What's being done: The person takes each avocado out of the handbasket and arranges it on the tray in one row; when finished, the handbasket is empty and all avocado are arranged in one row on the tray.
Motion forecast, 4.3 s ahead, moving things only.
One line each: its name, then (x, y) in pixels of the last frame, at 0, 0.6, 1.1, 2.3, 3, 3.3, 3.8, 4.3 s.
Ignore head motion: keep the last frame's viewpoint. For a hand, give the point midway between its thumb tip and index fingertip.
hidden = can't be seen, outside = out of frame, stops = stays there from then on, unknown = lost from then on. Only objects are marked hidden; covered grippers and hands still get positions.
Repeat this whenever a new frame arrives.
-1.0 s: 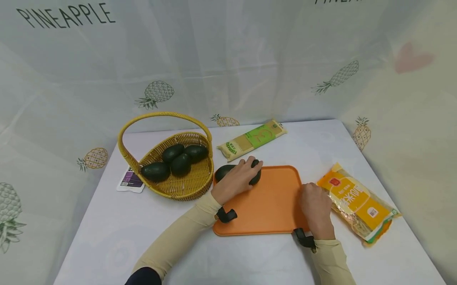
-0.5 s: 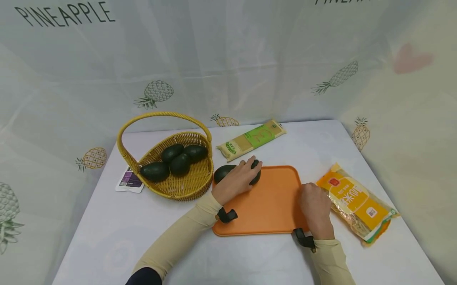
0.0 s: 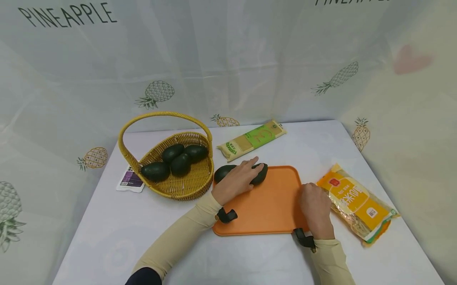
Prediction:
left hand: (260, 178) (258, 174) (244, 167) (222, 163) (205, 160) (200, 162) (191, 158) (187, 161)

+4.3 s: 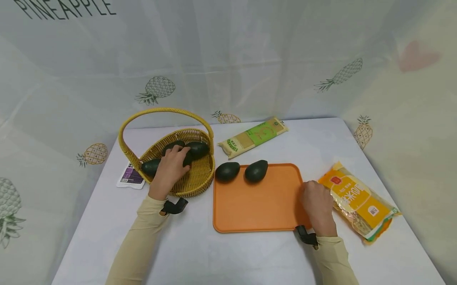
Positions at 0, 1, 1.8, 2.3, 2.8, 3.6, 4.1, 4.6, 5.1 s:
dark green avocado: (185, 160) (185, 162) (186, 161) (188, 160) (192, 161) (199, 162) (205, 164) (210, 166) (216, 167)
left hand: (188, 158) (186, 164) (188, 162) (191, 160) (195, 161) (202, 162) (208, 165) (213, 167) (220, 168)

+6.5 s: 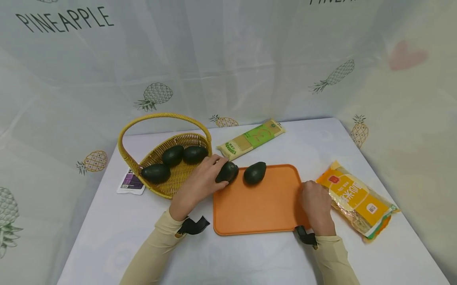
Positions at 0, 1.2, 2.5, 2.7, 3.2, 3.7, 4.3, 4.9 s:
dark green avocado: (226, 172) (237, 170) (251, 171) (252, 172) (258, 173) (260, 173) (266, 174) (272, 176)
left hand: (229, 173) (242, 172) (254, 174) (255, 174) (262, 174) (264, 175) (270, 176) (277, 178)

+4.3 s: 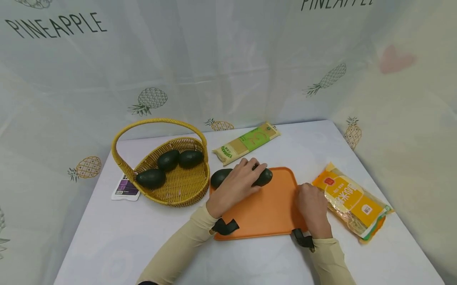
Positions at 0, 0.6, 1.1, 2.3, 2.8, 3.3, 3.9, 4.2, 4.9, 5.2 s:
dark green avocado: (262, 177) (268, 179) (271, 179) (277, 179) (279, 179) (279, 178) (279, 177) (279, 176) (280, 176) (282, 173)
left hand: (266, 179) (273, 181) (275, 182) (280, 182) (281, 182) (280, 180) (282, 177) stops

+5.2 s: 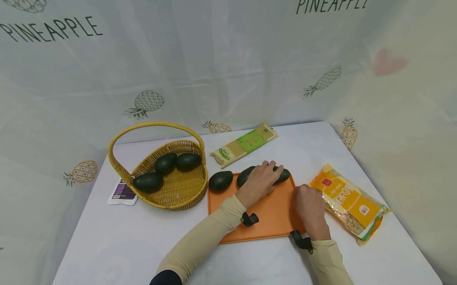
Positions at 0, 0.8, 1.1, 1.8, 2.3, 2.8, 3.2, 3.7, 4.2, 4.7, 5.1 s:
left hand: (281, 179) (282, 177) (280, 178) (274, 178) (266, 177) (258, 175) (251, 176) (234, 172) (213, 173) (189, 173) (176, 172)

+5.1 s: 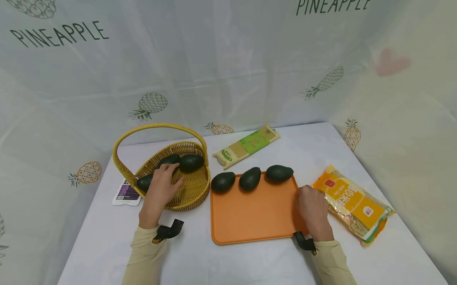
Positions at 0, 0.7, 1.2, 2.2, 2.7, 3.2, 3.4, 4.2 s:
dark green avocado: (145, 183) (145, 183) (157, 181) (161, 177) (166, 177) (171, 177) (172, 176) (182, 176)
left hand: (179, 173) (162, 179) (158, 186) (161, 182) (166, 181) (171, 180) (172, 180) (183, 180)

